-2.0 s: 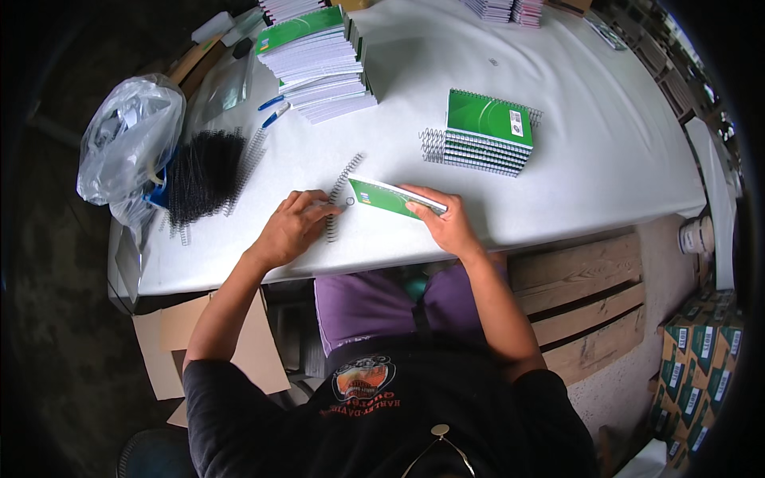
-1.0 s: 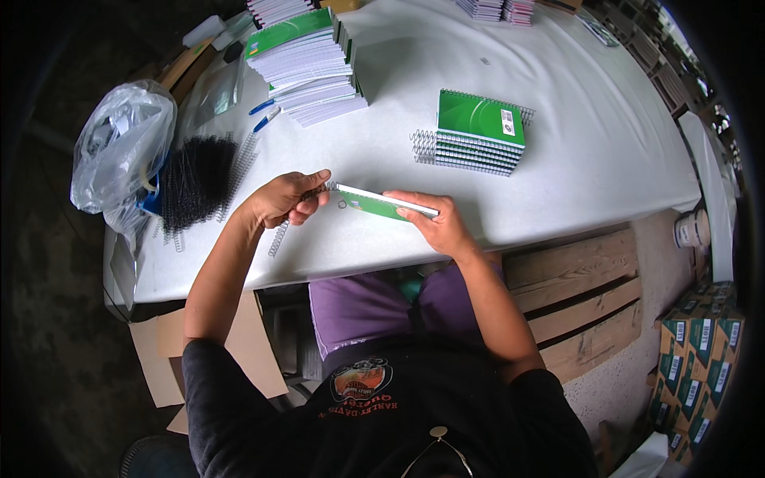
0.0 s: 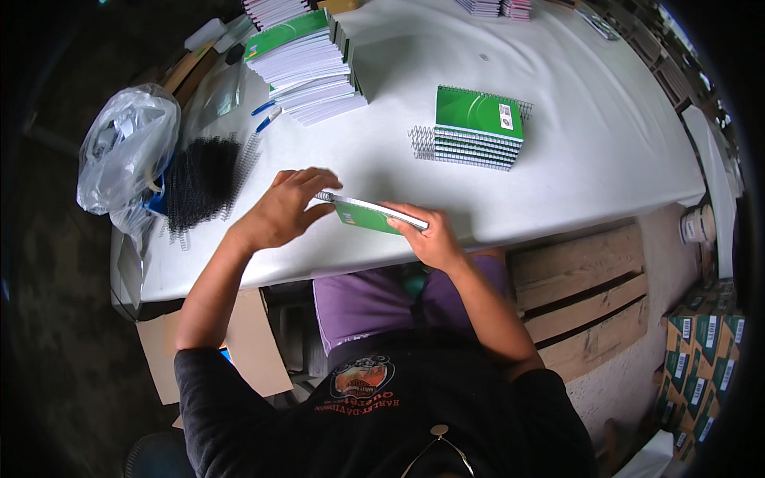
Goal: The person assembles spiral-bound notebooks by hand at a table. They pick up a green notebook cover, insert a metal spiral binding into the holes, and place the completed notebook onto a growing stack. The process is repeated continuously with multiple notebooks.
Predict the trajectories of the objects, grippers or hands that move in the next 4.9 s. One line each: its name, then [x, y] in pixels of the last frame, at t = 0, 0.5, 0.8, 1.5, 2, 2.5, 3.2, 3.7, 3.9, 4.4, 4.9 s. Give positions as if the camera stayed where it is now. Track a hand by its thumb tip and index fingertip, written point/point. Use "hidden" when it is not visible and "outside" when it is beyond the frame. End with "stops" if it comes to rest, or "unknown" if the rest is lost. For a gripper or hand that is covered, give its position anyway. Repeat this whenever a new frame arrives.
green notebook: [375, 215] [376, 218] [376, 217] [378, 224] [369, 242] [382, 235] [351, 219] [378, 226] [385, 226] [487, 89] [482, 110]
black spiral coil: [320, 195] [316, 201] [316, 202] [308, 194] [301, 210] [305, 203] [341, 209] [346, 210] [345, 213] [477, 108] [476, 130]
left hand: [329, 206]/[335, 190] [333, 206]/[335, 189] [330, 215]/[331, 197] [338, 220]/[337, 201] [361, 274]/[320, 213] [376, 241]/[359, 212] [391, 299]/[377, 238] [393, 234]/[403, 215] [396, 236]/[402, 218] [449, 114]/[447, 95] [418, 109]/[401, 96]
right hand: [392, 221]/[382, 204] [393, 222]/[383, 206] [393, 222]/[383, 207] [391, 230]/[380, 211] [382, 245]/[362, 224] [377, 236]/[368, 219] [371, 231]/[363, 206] [377, 230]/[373, 223] [378, 229]/[377, 228] [526, 128]/[512, 108] [522, 134]/[547, 118]

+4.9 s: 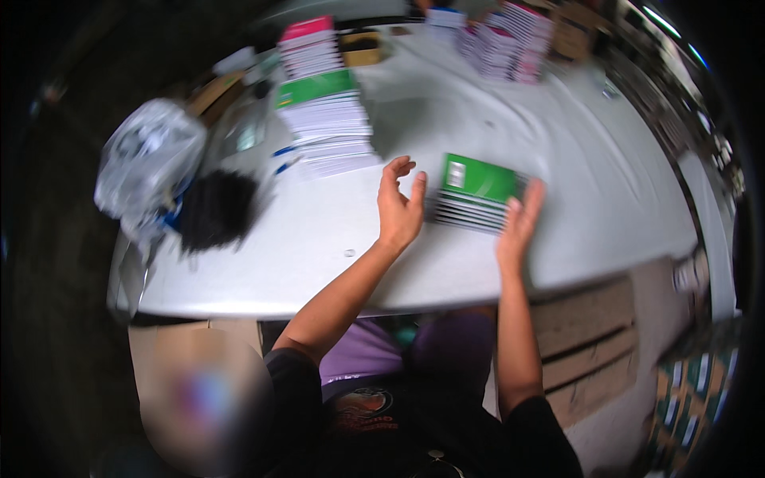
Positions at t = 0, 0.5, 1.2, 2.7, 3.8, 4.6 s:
green notebook: [316, 87] [316, 87] [316, 87] [370, 265] [373, 264] [358, 264]
left hand: [422, 175]/[407, 161] [201, 208]/[179, 214] [206, 195]/[201, 195] [338, 271]/[337, 255] [313, 249]/[315, 266] [311, 266]/[317, 236]
right hand: [513, 200]/[539, 183] [363, 255]/[369, 223] [264, 179]/[258, 161] [384, 271]/[395, 256] [385, 269]/[378, 253] [365, 273]/[356, 255]

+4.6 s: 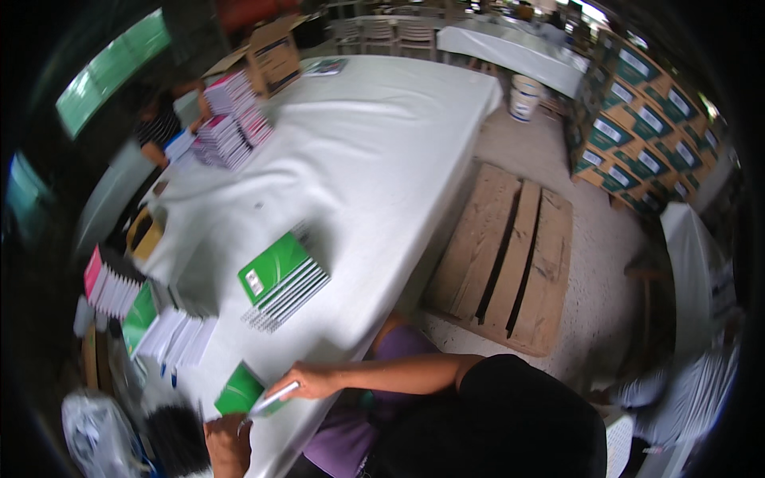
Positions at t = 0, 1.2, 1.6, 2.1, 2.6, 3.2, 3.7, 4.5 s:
green notebook: [274, 399] [282, 419] [296, 434] [307, 423] [274, 423] [281, 409] [238, 287] [277, 261]
black spiral coil: [244, 421] [240, 433] [257, 448] [256, 439] [268, 422] [258, 424] [234, 254] [268, 247]
left hand: [250, 428]/[232, 407] [303, 444]/[261, 430] [290, 449]/[223, 441] [344, 441]/[283, 427] [351, 434]/[300, 414] [297, 412]/[290, 404] [249, 317]/[223, 306] [245, 368]/[216, 360]
right hand: [285, 399]/[268, 394] [293, 420]/[272, 416] [313, 430]/[279, 432] [306, 423]/[278, 421] [293, 421]/[262, 394] [293, 413]/[267, 388] [293, 272]/[292, 248] [319, 279]/[318, 275]

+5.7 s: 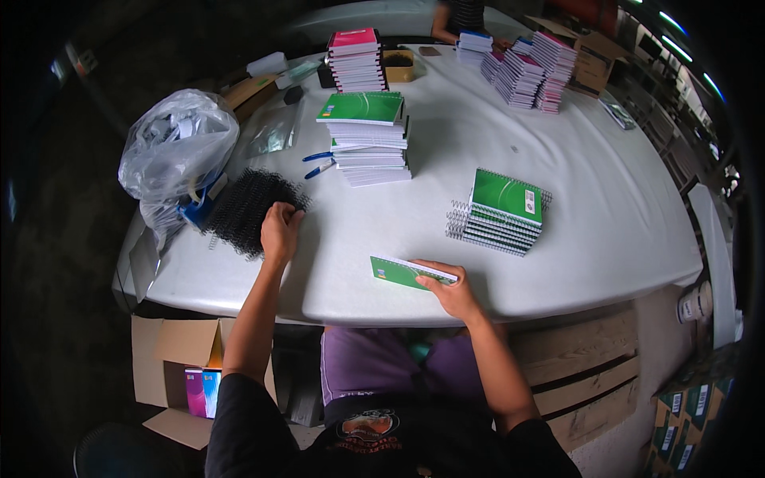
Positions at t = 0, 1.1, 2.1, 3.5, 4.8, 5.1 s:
green notebook: [406, 272] [411, 267] [392, 270] [350, 310] [379, 290] [384, 284]
black spiral coil: [293, 213] [317, 215] [362, 249] [308, 285] [367, 276] [370, 275]
left hand: [301, 215]/[289, 209] [316, 213]/[308, 207] [357, 259]/[354, 245] [301, 264]/[300, 248] [394, 291]/[400, 275] [402, 291]/[407, 275]
right hand: [419, 278]/[411, 264] [422, 272]/[415, 256] [405, 279]/[400, 262] [370, 316]/[351, 294] [375, 288]/[375, 282] [377, 287]/[378, 284]

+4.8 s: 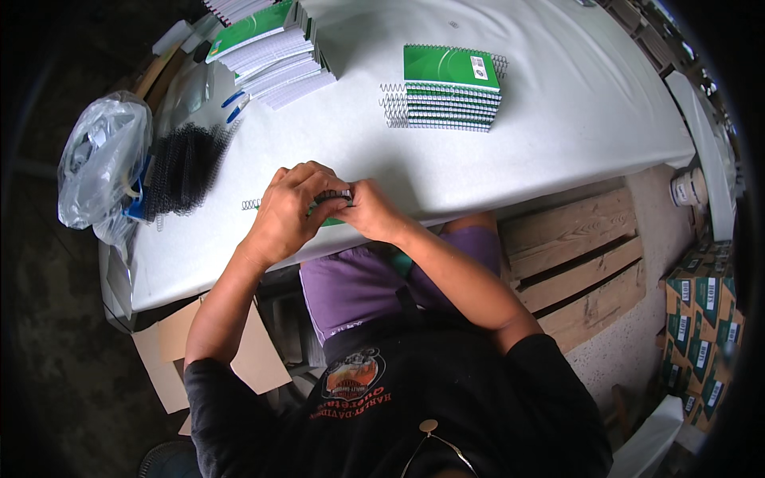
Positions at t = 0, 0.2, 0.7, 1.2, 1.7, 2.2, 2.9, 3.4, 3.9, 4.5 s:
green notebook: [325, 210] [328, 202] [377, 164] [448, 65] stops
green notebook: [251, 30] [251, 30] [251, 30] [251, 30] [267, 18] [357, 156] [360, 163] [356, 157] [356, 164] [336, 210]
black spiral coil: [305, 200] [307, 198] [363, 131] [450, 84] [443, 86] stops
black spiral coil: hidden hidden hidden hidden hidden hidden [234, 147] [296, 153] [289, 157] [259, 199]
black spiral coil: hidden hidden hidden hidden hidden hidden [240, 139] [276, 131] [298, 147] [298, 147]
left hand: [339, 207]/[339, 187] [346, 204]/[347, 185] [383, 133]/[371, 97] [403, 59]/[399, 74] [284, 31]/outside [314, 149]/[299, 129] [222, 139]/[230, 139] [297, 150]/[299, 164] [305, 169]/[299, 159] [345, 247]/[289, 190]
right hand: [322, 210]/[322, 203] [324, 208]/[326, 204] [397, 141]/[396, 121] [495, 75]/[496, 63] [504, 99]/[524, 87] [365, 151]/[348, 131] [372, 166]/[362, 150] [374, 161]/[360, 145] [366, 165]/[354, 152] [344, 217]/[328, 200]

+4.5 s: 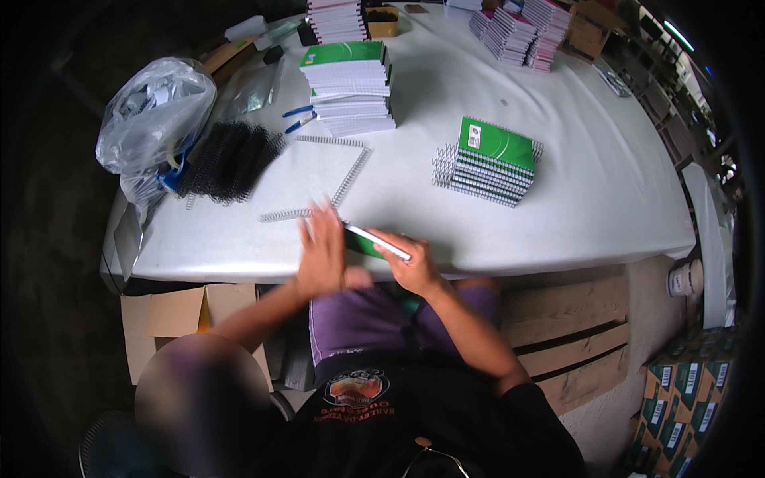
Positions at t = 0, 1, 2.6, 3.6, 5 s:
green notebook: [372, 244] [380, 247] [524, 110] [507, 144] [507, 144]
green notebook: [342, 53] [342, 53] [342, 53] [345, 50] [406, 209]
black spiral coil: [305, 214] [362, 225] [538, 99] [517, 130] [517, 130]
left hand: [369, 279]/[333, 214] [389, 275]/[343, 206] [493, 134]/[501, 120] [339, 74]/[327, 45] [379, 217]/[388, 199]
right hand: [378, 252]/[369, 234] [376, 255]/[367, 228] [542, 154]/[549, 149] [440, 213]/[440, 201] [419, 224]/[415, 204]

